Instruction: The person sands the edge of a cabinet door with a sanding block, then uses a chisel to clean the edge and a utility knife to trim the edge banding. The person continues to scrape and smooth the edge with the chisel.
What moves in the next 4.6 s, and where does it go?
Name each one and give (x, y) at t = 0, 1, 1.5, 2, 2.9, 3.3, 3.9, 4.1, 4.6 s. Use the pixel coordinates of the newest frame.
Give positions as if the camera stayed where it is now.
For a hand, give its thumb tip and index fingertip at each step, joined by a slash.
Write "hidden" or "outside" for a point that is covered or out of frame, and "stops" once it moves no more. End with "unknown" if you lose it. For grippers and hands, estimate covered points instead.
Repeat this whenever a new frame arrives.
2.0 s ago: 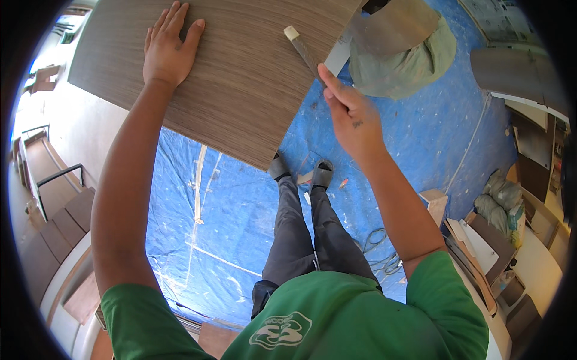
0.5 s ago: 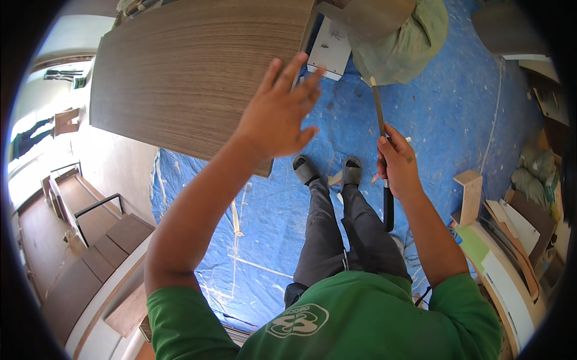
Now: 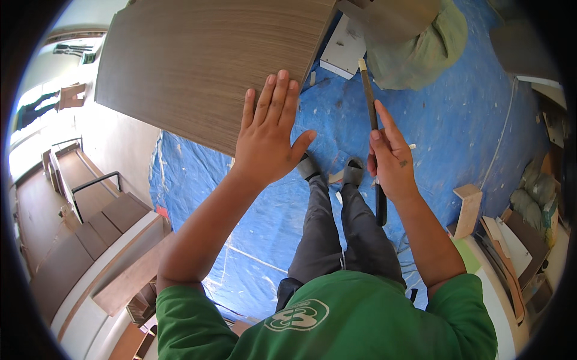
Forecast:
flat metal file with black handle and pale tip: (376, 138) (330, 134) (334, 119) (344, 82) (393, 126) (387, 131) (330, 160) (324, 148) (318, 134)
left hand: (310, 128)/(291, 81) (202, 65)/(190, 59) (205, 62)/(189, 53) (206, 62)/(191, 52) (337, 98)/(331, 54) (313, 119)/(297, 74) (208, 99)/(198, 93) (188, 63)/(173, 57) (203, 56)/(187, 47)
right hand: (372, 132)/(376, 105) (337, 144)/(314, 114) (335, 122)/(320, 94) (338, 88)/(326, 58) (390, 121)/(395, 91) (382, 129)/(388, 98) (338, 169)/(316, 145) (330, 155)/(308, 129) (326, 149)/(303, 122)

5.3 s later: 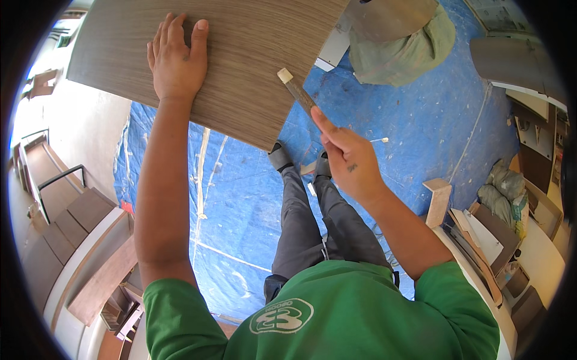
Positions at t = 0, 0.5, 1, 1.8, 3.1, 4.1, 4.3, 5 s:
flat metal file with black handle and pale tip: (325, 126) (326, 84) (378, 139) (353, 101) (341, 91) (389, 157) (387, 159) (392, 167)
right hand: (327, 129)/(314, 99) (326, 102)/(317, 69) (372, 140)/(373, 116) (348, 105)/(342, 75) (334, 92)/(325, 63) (387, 145)/(392, 123) (387, 149)/(392, 127) (389, 159)/(387, 139)

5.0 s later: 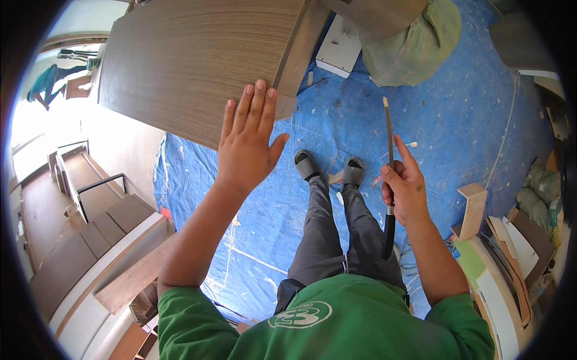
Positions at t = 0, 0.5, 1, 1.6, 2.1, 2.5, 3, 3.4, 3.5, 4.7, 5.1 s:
flat metal file with black handle and pale tip: (391, 174) (373, 170) (376, 165) (308, 174) (300, 173) (304, 181) (289, 165) (288, 165) (279, 157) (286, 165) (288, 172)
left hand: (286, 135)/(277, 94) (351, 179)/(371, 161) (314, 190)/(314, 181) (172, 75)/(155, 74) (171, 67)/(158, 65) stops
right hand: (385, 165)/(387, 143) (372, 186)/(360, 172) (373, 170)/(369, 154) (310, 181)/(291, 160) (306, 179)/(283, 161) (308, 185)/(288, 167) (298, 174)/(275, 158) (296, 170)/(273, 157) (290, 165)/(267, 150) (292, 168)/(270, 155) (293, 175)/(273, 159)

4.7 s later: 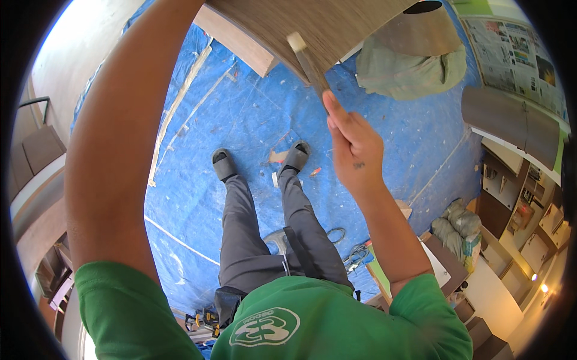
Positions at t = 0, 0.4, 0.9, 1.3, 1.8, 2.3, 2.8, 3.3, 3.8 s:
flat metal file with black handle and pale tip: (334, 109) (334, 119) (339, 93) (337, 94) (346, 62) (346, 66) (340, 92) (335, 107) (341, 93)
right hand: (331, 117)/(328, 88) (331, 124)/(328, 94) (335, 108)/(330, 77) (333, 110)/(331, 76) (340, 80)/(340, 43) (342, 87)/(342, 51) (342, 103)/(341, 70) (338, 114)/(331, 82) (344, 104)/(341, 71)

